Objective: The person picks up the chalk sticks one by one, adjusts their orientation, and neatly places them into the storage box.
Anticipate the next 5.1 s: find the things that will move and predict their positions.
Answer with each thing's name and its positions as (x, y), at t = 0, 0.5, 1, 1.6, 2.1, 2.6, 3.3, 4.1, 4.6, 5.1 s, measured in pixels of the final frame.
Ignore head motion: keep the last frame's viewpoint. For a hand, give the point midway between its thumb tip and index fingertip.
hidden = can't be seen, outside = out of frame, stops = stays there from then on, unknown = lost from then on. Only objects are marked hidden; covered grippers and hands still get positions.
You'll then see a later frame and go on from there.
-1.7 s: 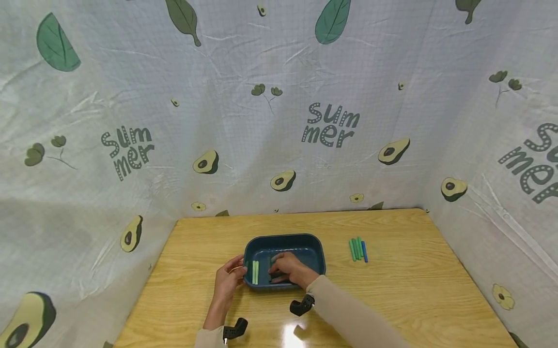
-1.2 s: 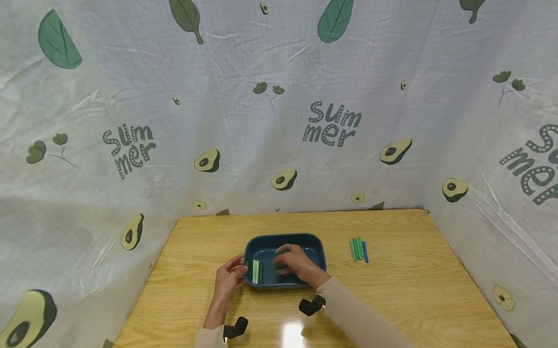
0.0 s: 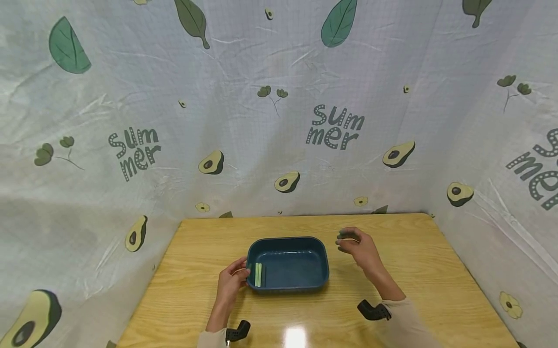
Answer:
right hand: (336, 236) (356, 235) (367, 238) (374, 245) (372, 250) (369, 252) (366, 253) (369, 250) (368, 248) (367, 245)

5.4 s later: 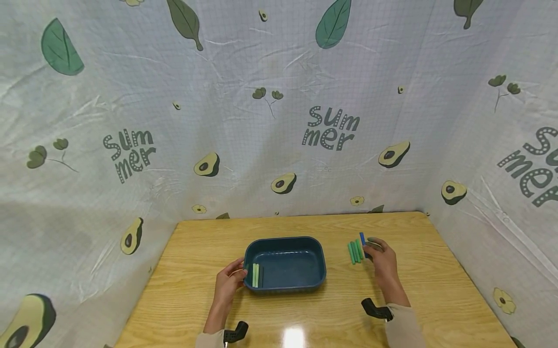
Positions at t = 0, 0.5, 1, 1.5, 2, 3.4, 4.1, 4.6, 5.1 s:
blue chalk stick: (364, 243) (357, 246) (347, 245) (334, 246) (318, 245) (282, 261) (271, 273) (266, 277) (264, 278)
right hand: (363, 242) (354, 241) (346, 240) (333, 238) (316, 238) (279, 254) (268, 265) (268, 267) (274, 256)

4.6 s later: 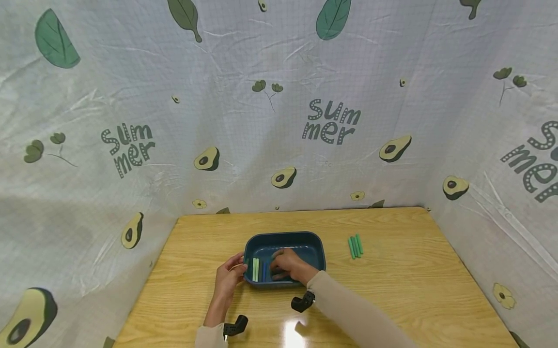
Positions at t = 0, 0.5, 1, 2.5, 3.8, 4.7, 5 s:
right hand: (268, 262) (274, 252) (296, 240) (358, 234) (364, 241) (362, 245) (360, 245)

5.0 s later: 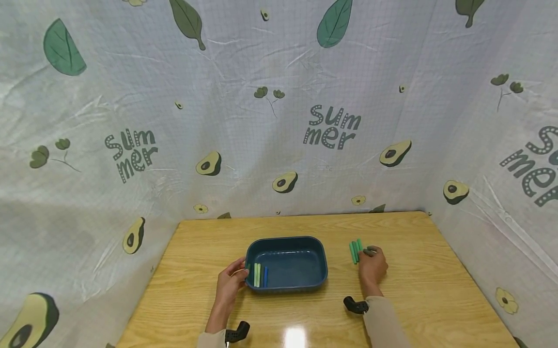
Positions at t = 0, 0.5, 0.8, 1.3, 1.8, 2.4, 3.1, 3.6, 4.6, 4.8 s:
green chalk stick: (360, 246) (361, 246) (357, 246) (357, 246) (359, 246) (363, 245) (356, 246) (354, 248) (330, 246) (322, 246)
right hand: (361, 249) (360, 250) (359, 250) (359, 250) (360, 248) (364, 247) (357, 247) (352, 245) (327, 243) (320, 243)

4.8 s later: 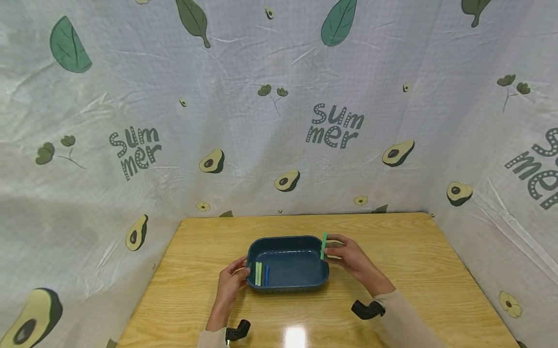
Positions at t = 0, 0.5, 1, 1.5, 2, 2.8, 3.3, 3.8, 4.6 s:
green chalk stick: (323, 246) (298, 249) (287, 258) (282, 266) (279, 272) (270, 276) stops
right hand: (321, 243) (297, 246) (285, 256) (279, 264) (278, 271) (301, 254) (327, 252) (350, 244) (360, 241)

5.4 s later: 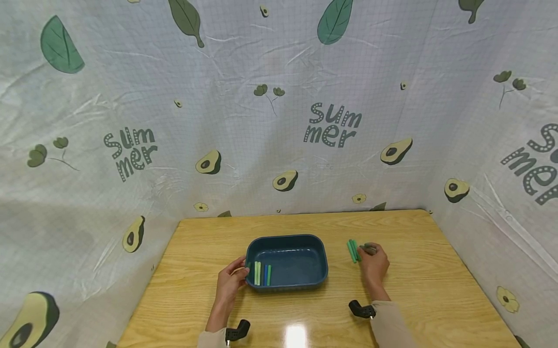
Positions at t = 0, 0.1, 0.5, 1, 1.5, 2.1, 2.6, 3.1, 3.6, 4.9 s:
right hand: (358, 246) (358, 247) (358, 248) (356, 249) (355, 249) (355, 249) (355, 247) (360, 244) (361, 243) (346, 238)

